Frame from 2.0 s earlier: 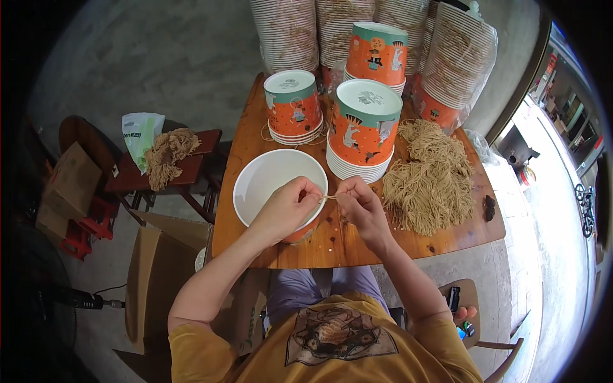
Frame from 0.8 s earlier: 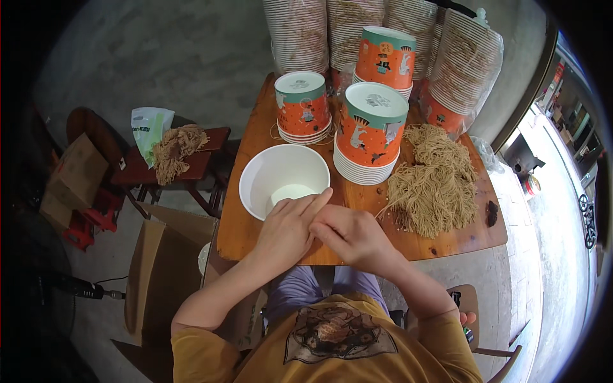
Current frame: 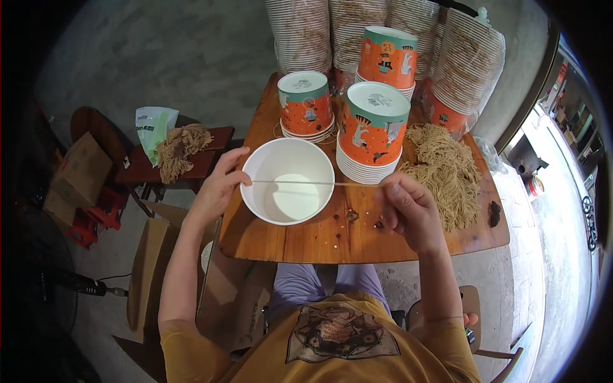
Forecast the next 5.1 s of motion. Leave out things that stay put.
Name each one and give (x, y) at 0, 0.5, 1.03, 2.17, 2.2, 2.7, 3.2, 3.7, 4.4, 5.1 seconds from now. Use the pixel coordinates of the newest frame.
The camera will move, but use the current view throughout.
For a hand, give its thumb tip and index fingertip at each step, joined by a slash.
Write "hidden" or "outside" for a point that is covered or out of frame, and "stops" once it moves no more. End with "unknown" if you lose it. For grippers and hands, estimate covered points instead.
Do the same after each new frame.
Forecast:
orange and teal paper bucket with white inside: (287, 182) (273, 187) (285, 197) (294, 194) (294, 194) (300, 187) (303, 189) (309, 187) (304, 182) (289, 197)
piece of tan twine: (324, 184) (324, 171) (328, 166) (325, 205) (325, 205) (319, 204) (310, 215) (318, 208) (322, 196) (335, 203)
left hand: (239, 181)/(244, 182) (289, 205)/(287, 196) (257, 194)/(271, 181) (265, 200)/(268, 189) (266, 200)/(268, 188) (290, 201)/(294, 195) (301, 205)/(305, 199) (309, 201)/(312, 195) (314, 202)/(320, 193) (326, 199)/(321, 196)
right hand: (387, 185)/(374, 198) (417, 196)/(402, 190) (355, 194)/(356, 189) (335, 203)/(334, 201) (336, 203)/(335, 201) (328, 202)/(327, 201) (327, 208)/(329, 202) (332, 207)/(335, 200) (326, 199)/(333, 196) (341, 209)/(346, 205)

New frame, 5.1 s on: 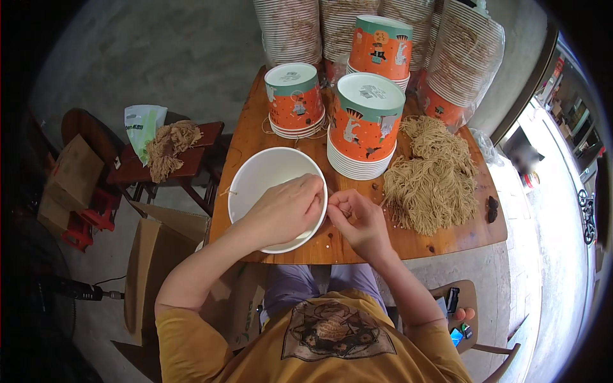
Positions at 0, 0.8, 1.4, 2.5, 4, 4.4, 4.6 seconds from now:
orange and teal paper bucket with white inside: (278, 197) (285, 194) (292, 195) stops
piece of tan twine: (327, 202) (325, 196) (336, 185) (335, 196) (332, 200) (334, 200) (343, 199)
left hand: (317, 198)/(312, 195) (331, 187)/(328, 189) (335, 203)/(336, 203) (334, 198)/(337, 196) (324, 200)/(325, 195) (329, 196)/(333, 194) (332, 196)/(336, 195)
right hand: (333, 209)/(338, 204) (329, 201)/(334, 197) (317, 188)/(318, 181) (343, 203)/(346, 198) (339, 206)/(341, 195) (340, 206)/(343, 198) (353, 196)/(350, 201)

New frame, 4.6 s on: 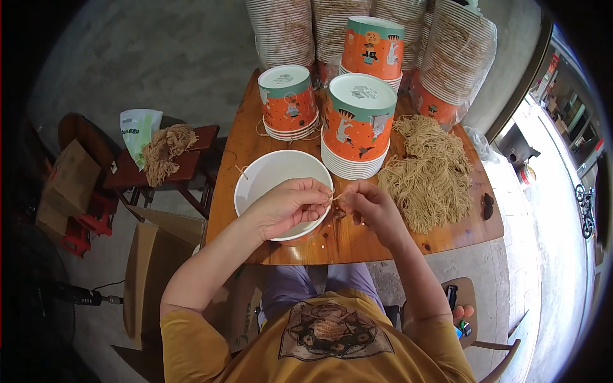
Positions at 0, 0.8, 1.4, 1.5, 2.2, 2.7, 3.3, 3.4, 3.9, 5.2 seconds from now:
orange and teal paper bucket with white inside: (284, 195) (283, 195) (286, 195) (286, 195) (289, 196) (290, 189) (289, 187) stops
piece of tan twine: (334, 199) (327, 201) (324, 205) (326, 205) (336, 197) (333, 199) (300, 160) (297, 164) stops
left hand: (324, 196)/(327, 195) (323, 198)/(325, 197) (320, 199)/(322, 193) (320, 201)/(322, 195) (328, 201)/(327, 191) (325, 203)/(323, 195) (320, 204)/(319, 196) (320, 201)/(316, 193) (312, 197)/(310, 185) (319, 203)/(315, 194)
right hand: (344, 196)/(342, 200) (330, 208)/(337, 204) (336, 217)/(330, 210) (339, 215)/(334, 206) (344, 192)/(346, 191) (346, 196)/(345, 192) (340, 169)/(336, 163) (348, 172)/(339, 171) (323, 199)/(326, 191) (326, 201)/(329, 200)

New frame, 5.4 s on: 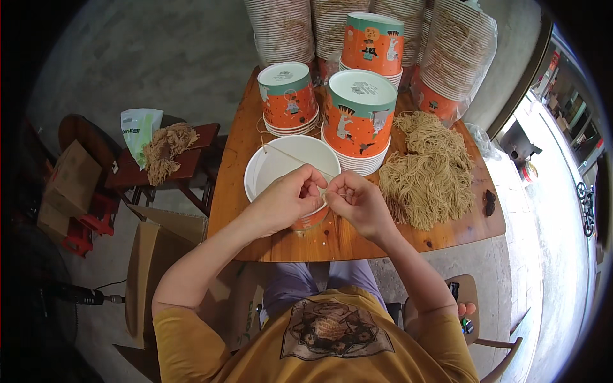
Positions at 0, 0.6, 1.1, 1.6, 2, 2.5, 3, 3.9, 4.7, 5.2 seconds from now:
left hand: (321, 200)/(322, 190) (319, 195)/(317, 191) (324, 199)/(324, 192) (323, 194)/(320, 188) (320, 187)/(322, 181) (325, 195)/(320, 190) (325, 192)/(319, 188) (327, 186)/(319, 177) (329, 195)/(328, 181) (322, 194)/(324, 189)
right hand: (329, 197)/(332, 196) (329, 198)/(333, 197) (333, 194)/(336, 196) (334, 195)/(337, 193) (331, 195)/(331, 194) (333, 194)/(332, 193) (336, 194)/(338, 190) (337, 191)/(340, 182) (334, 196)/(340, 191) (344, 179)/(343, 182)

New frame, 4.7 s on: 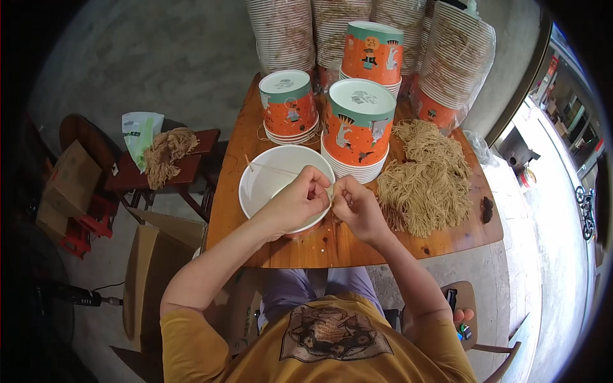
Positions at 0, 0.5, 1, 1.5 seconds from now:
orange and teal paper bucket with white inside: (286, 189) (283, 197) (276, 197) (264, 207)
piece of tan twine: (291, 172) (292, 178) (285, 185) (278, 182)
left hand: (327, 203)/(325, 189) (319, 202)/(322, 197) (323, 211)/(319, 200) (289, 220)/(284, 219)
right hand: (331, 204)/(337, 199) (341, 187)/(340, 190) (323, 199)/(323, 189) (311, 180)/(305, 174)

